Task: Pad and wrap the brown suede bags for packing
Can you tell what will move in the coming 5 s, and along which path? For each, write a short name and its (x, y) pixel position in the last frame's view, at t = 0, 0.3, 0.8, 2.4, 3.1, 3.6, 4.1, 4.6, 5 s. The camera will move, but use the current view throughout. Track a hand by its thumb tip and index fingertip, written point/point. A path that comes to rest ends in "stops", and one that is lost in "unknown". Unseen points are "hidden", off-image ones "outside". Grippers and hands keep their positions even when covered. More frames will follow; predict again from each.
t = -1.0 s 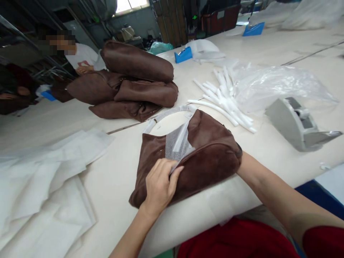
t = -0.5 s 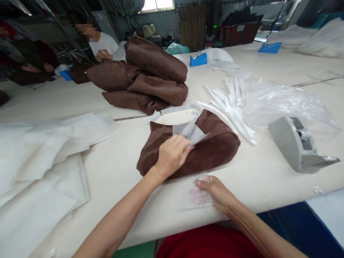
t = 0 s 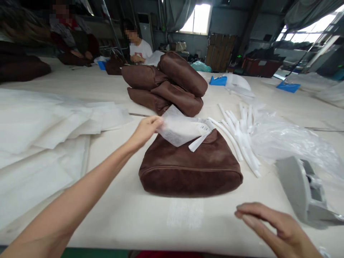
brown suede bag: (191, 165) (192, 163) (189, 166) (168, 156) hidden hidden (194, 164) (197, 158) (199, 161)
white tissue wrapping strip: (180, 128) (198, 117) stops
white foam sheet: hidden hidden hidden (2, 198) (2, 198) (21, 188) (90, 195) (184, 174) (187, 188)
left hand: (168, 119)/(171, 127) (169, 176)/(169, 167) (185, 180)/(189, 174) (158, 194)/(167, 176) (72, 195)/(79, 174) (50, 195)/(53, 188) (133, 209)/(138, 201) (233, 202)/(231, 199) (178, 179)/(184, 161)

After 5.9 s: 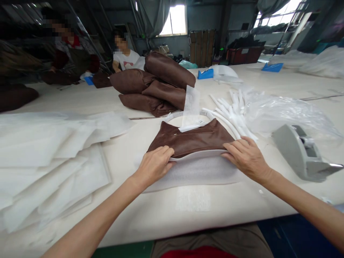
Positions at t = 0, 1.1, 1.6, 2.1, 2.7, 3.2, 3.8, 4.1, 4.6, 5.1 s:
brown suede bag: (192, 143) hidden (190, 145) (195, 144) (197, 143) (194, 147) (196, 149) (191, 151) stops
white foam sheet: (192, 172) (206, 170) (199, 173) (203, 171) (195, 173) (194, 177) (197, 178) stops
white foam stick: hidden (238, 126) (222, 115) (241, 176) (204, 167) (196, 173) hidden hidden hidden hidden
right hand: (226, 150)/(223, 147) (252, 131)/(250, 138) (231, 121)/(233, 119) (283, 167)/(271, 166) (203, 167)/(200, 163) (220, 164)/(203, 159) (216, 184)/(204, 174) (217, 184)/(205, 174) (189, 103)/(190, 104) (192, 121)/(191, 121)

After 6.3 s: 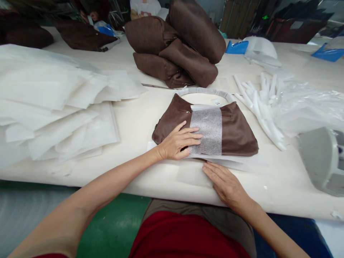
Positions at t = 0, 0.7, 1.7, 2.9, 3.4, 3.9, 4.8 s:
brown suede bag: (205, 130) (208, 133) (203, 132) hidden (198, 129) (203, 130) hidden
piece of clear tape: hidden hidden hidden outside outside (226, 150) hidden
left hand: (191, 149)/(200, 146) (188, 151)/(201, 147) (195, 141)/(186, 146) unknown
right hand: (213, 179)/(201, 170) (210, 182)/(198, 180) (211, 142)/(217, 146) outside outside (233, 153)/(242, 162) outside

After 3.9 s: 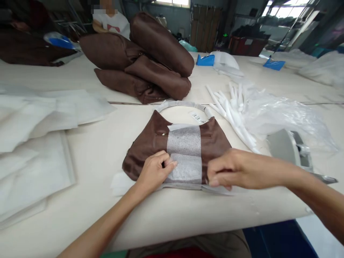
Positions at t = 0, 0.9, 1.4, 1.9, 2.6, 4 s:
piece of clear tape: hidden (316, 151) (326, 166) (320, 207) (171, 158) hidden
right hand: (214, 183)/(225, 192) (311, 151)/(307, 158) (333, 165)/(329, 172) (327, 197)/(333, 211) (180, 160)/(184, 163) (188, 182)/(186, 158)

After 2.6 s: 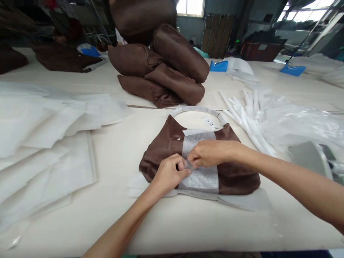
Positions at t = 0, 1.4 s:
left hand: (188, 171)/(179, 174) (193, 183)/(196, 161)
right hand: (197, 166)/(201, 169) (204, 190)/(202, 165)

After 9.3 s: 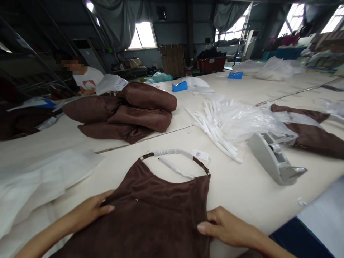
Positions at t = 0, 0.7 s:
brown suede bag: (150, 219) (139, 221)
left hand: (118, 202)/(122, 191) (213, 178)/(210, 174)
right hand: (200, 218)/(206, 230) (212, 164)/(210, 166)

